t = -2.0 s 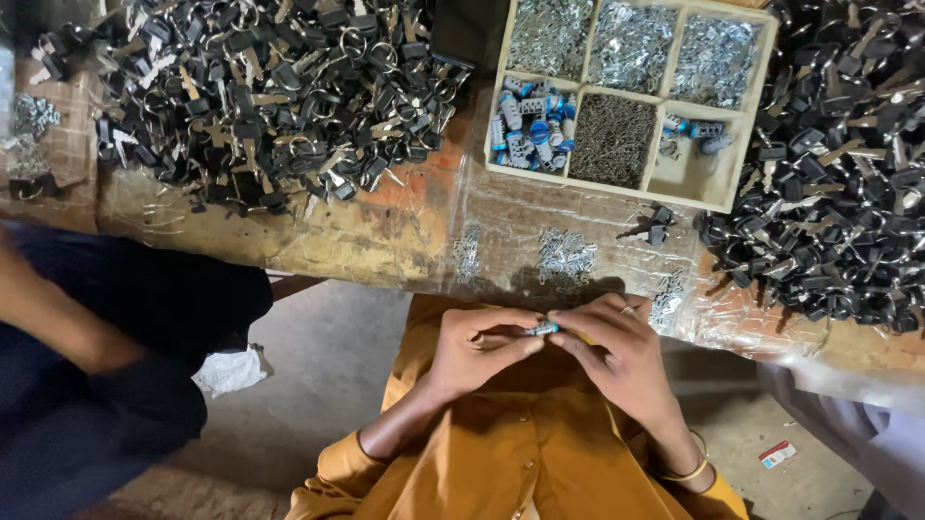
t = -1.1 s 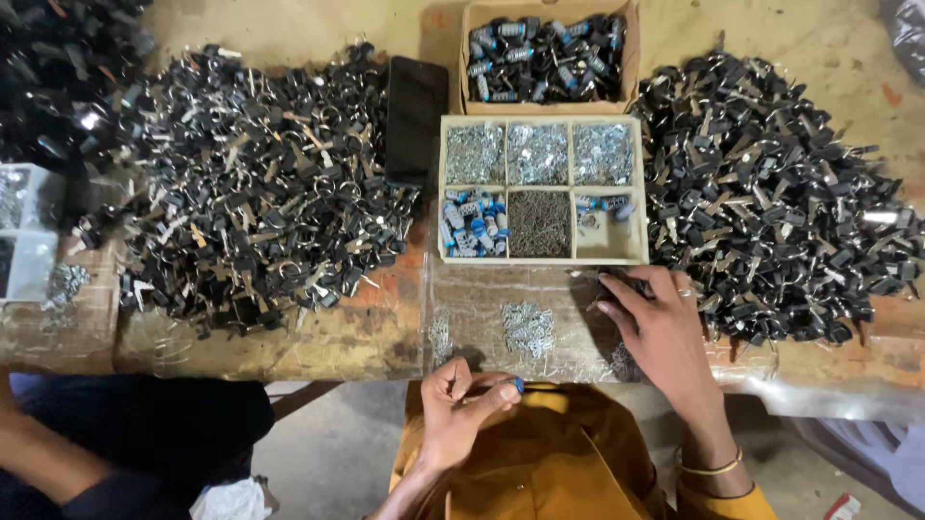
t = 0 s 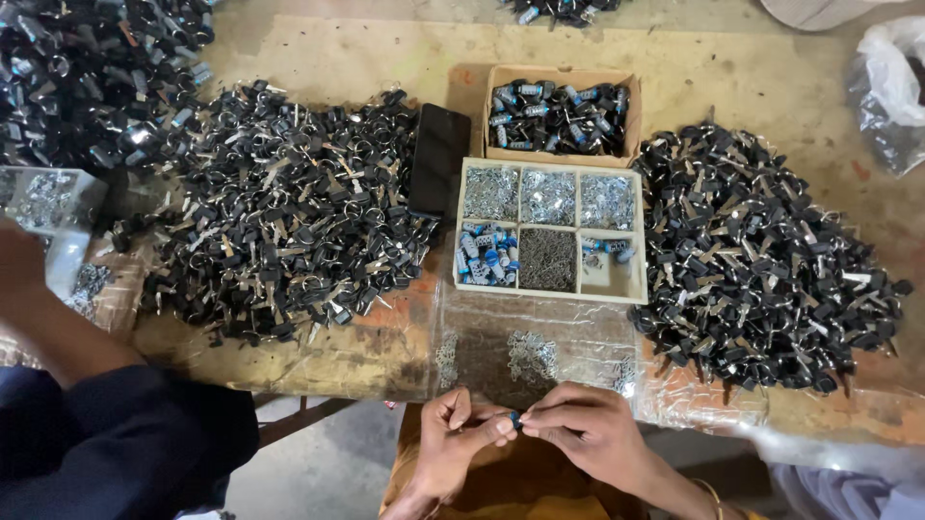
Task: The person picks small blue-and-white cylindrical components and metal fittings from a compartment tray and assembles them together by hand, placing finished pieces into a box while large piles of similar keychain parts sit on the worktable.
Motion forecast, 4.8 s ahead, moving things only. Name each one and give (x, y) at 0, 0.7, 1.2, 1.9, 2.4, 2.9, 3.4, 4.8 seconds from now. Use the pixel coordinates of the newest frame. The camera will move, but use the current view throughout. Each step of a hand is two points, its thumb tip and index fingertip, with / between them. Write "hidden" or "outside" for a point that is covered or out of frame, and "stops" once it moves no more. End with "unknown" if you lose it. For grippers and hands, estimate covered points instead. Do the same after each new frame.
blue-and-silver lock cylinder: (510, 420) (736, 37) hidden hidden hidden hidden hidden hidden
black-headed keys on a ring: (532, 423) (745, 78) hidden hidden hidden hidden hidden hidden
blue-and-silver lock cylinder: hidden hidden hidden hidden (594, 224) (522, 252) (521, 246) (528, 250)
black-headed keys on a ring: hidden hidden hidden hidden (680, 310) (624, 317) hidden (606, 315)
left hand: (502, 419)/(460, 422) (506, 439)/(479, 432) (502, 392)/(495, 380) (601, 261)/(615, 249) (615, 236)/(608, 218) (527, 256)/(522, 244) (523, 255)/(519, 240) (524, 265)/(524, 245)
right hand: (532, 431)/(530, 421) (734, 73)/(754, 66) (662, 323)/(663, 291) (659, 324)/(669, 317) (682, 331)/(697, 327) (630, 332)/(640, 330) (622, 329)/(643, 339) (560, 248)/(559, 239)

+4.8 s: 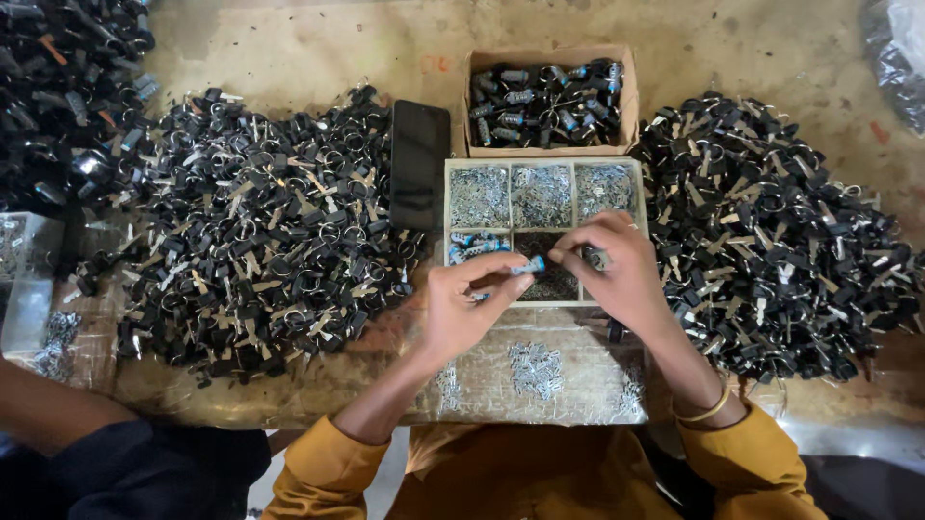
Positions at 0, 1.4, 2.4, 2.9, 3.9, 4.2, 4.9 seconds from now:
right hand: (561, 258)/(561, 250) (543, 277)/(533, 266) (553, 265)/(553, 255) (540, 280)/(539, 269) (546, 269)/(542, 263) (541, 268)/(540, 261) (545, 277)/(533, 264)

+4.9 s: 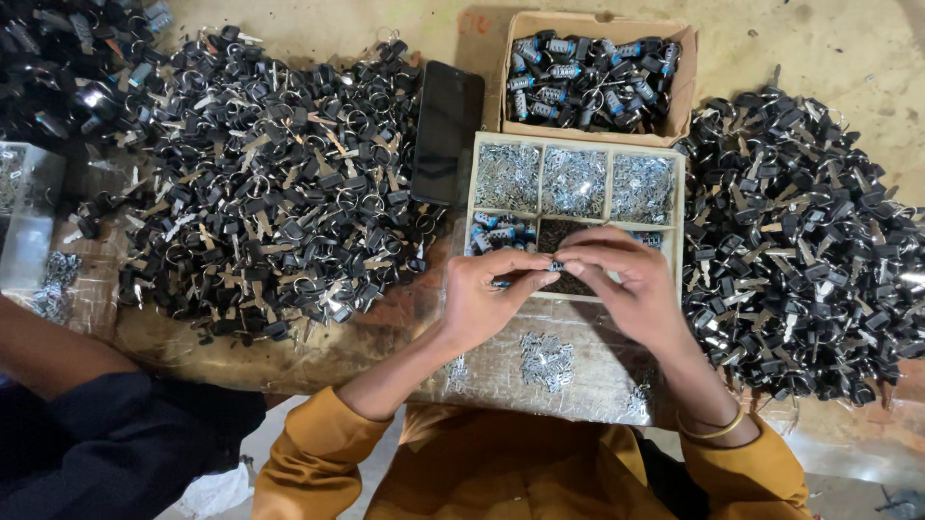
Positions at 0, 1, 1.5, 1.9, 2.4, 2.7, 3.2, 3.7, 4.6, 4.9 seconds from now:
blue-and-silver lock cylinder: (555, 264) (561, 267) (559, 265) (560, 263) (559, 273) (509, 337) (424, 389) (459, 414) (498, 400) (463, 407)
left hand: (550, 275)/(546, 260) (548, 277)/(545, 264) (551, 278)/(546, 265) (548, 276)/(543, 263) (545, 286)/(542, 272) (499, 352)/(491, 335) (422, 401)/(409, 386) (457, 426)/(448, 409) (491, 421)/(488, 408) (462, 422)/(453, 407)
right hand: (571, 269)/(561, 254) (574, 258)/(569, 257) (572, 253)/(570, 254) (592, 275)/(576, 253) (628, 360)/(623, 335) (612, 361)/(623, 348) (474, 433)/(473, 400) (506, 424)/(498, 410) (508, 417)/(510, 392) (491, 415)/(481, 397)

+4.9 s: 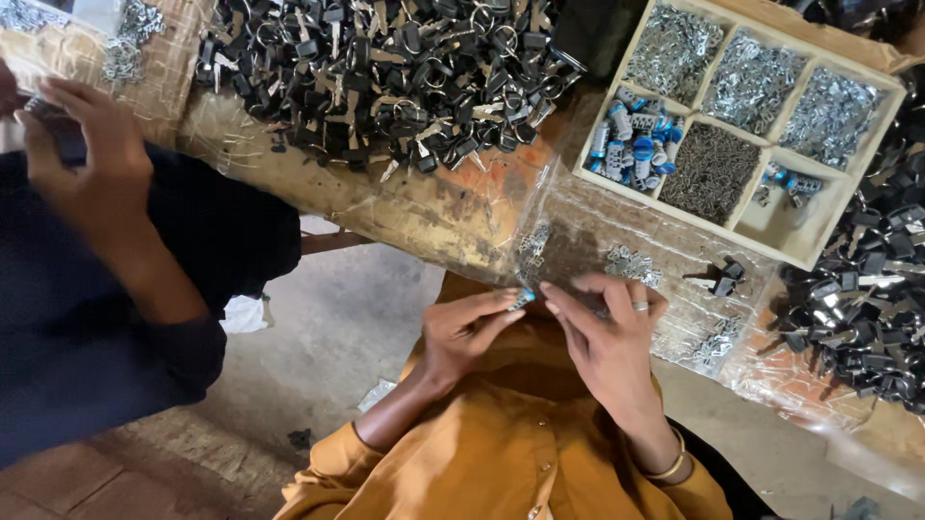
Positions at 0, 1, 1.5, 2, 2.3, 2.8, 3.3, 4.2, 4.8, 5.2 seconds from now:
blue-and-silver lock cylinder: (522, 298) (585, 322) (584, 323) (568, 318) (573, 317) (577, 316) (583, 316) (508, 299) (586, 324) (595, 326)
left hand: (516, 311)/(512, 294) (573, 334)/(572, 315) (569, 335)/(572, 318) (557, 330)/(555, 311) (563, 329)/(562, 310) (567, 329)/(567, 309) (564, 330)/(568, 314) (501, 312)/(495, 297) (574, 339)/(575, 317) (567, 347)/(581, 327)
right hand: (549, 313)/(548, 292) (614, 336)/(621, 330) (587, 336)/(598, 320) (604, 343)/(605, 333) (611, 339)/(613, 322) (612, 331)/(616, 328) (589, 326)/(606, 318) (557, 316)/(549, 302) (612, 336)/(623, 334) (602, 342)/(613, 344)

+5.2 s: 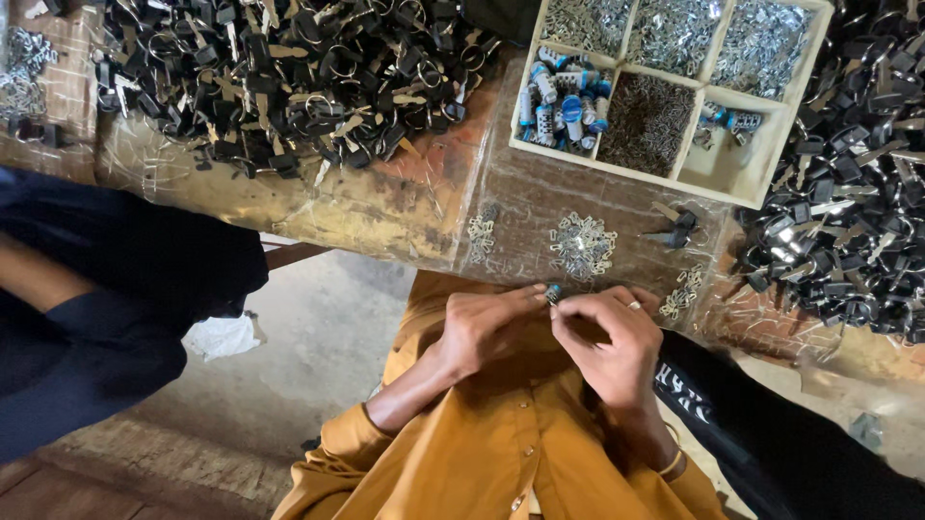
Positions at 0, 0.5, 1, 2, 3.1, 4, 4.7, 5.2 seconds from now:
blue-and-silver lock cylinder: (552, 293) (523, 289) (556, 292) (552, 305) (554, 291) (556, 322) (552, 303) (556, 303)
black-headed keys on a ring: (676, 230) (676, 230) (676, 230) (676, 230) (676, 230) (676, 230) (718, 282) (584, 311)
left hand: (529, 318)/(537, 296) (514, 305)/(510, 285) (545, 309)/(543, 287) (539, 317)/(538, 299) (542, 306)/(539, 285) (548, 325)/(546, 314) (551, 305)/(504, 298) (559, 307)/(515, 301)
right hand: (558, 308)/(567, 309) (549, 300)/(558, 287) (585, 305)/(588, 297) (641, 315)/(683, 286) (575, 312)/(585, 302) (565, 338)/(566, 312) (697, 298)/(711, 280) (580, 318)/(602, 318)

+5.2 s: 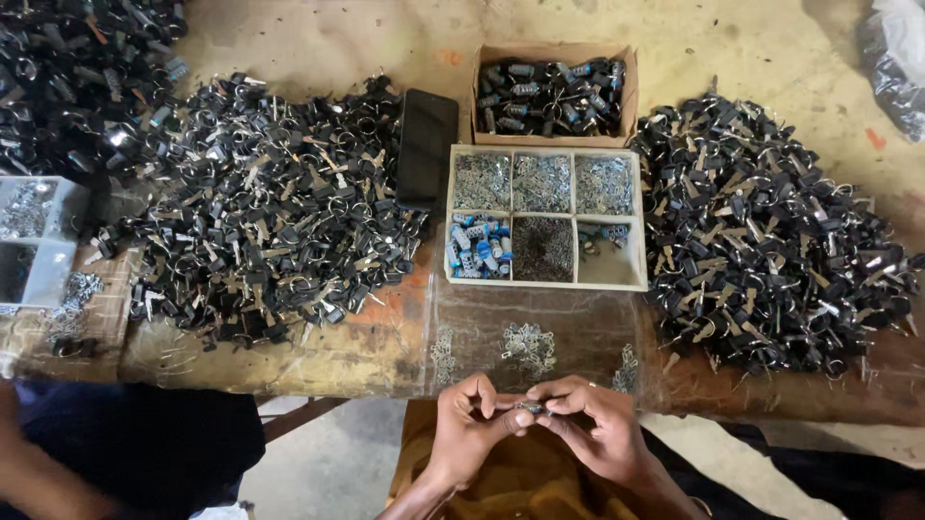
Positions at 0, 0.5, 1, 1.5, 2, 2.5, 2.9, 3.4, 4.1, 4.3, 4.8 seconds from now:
blue-and-silver lock cylinder: (520, 407) (525, 406) (526, 405) (540, 396) (539, 405) (533, 401) (527, 401) (647, 145) hidden hidden hidden
black-headed keys on a ring: (543, 409) (545, 411) (547, 411) (561, 403) (561, 411) (574, 400) (552, 403) hidden hidden hidden hidden
left hand: (525, 411)/(486, 414) (521, 403)/(479, 405) (524, 408)/(480, 402) (534, 398)/(508, 389) (538, 409)/(494, 400) (525, 400)/(479, 396) (525, 405)/(479, 404) (510, 417)/(481, 403) (560, 290)/(556, 277) (576, 263)/(575, 251) (577, 249)/(582, 241)
right hand: (543, 417)/(560, 411) (537, 414)/(560, 415) (541, 415)/(567, 418) (561, 410)/(577, 403) (554, 417)/(577, 415) (583, 402)/(583, 385) (549, 416)/(548, 401) (688, 176)/(661, 174) (667, 335)/(674, 317) (679, 324)/(689, 313) (705, 322)/(715, 308)

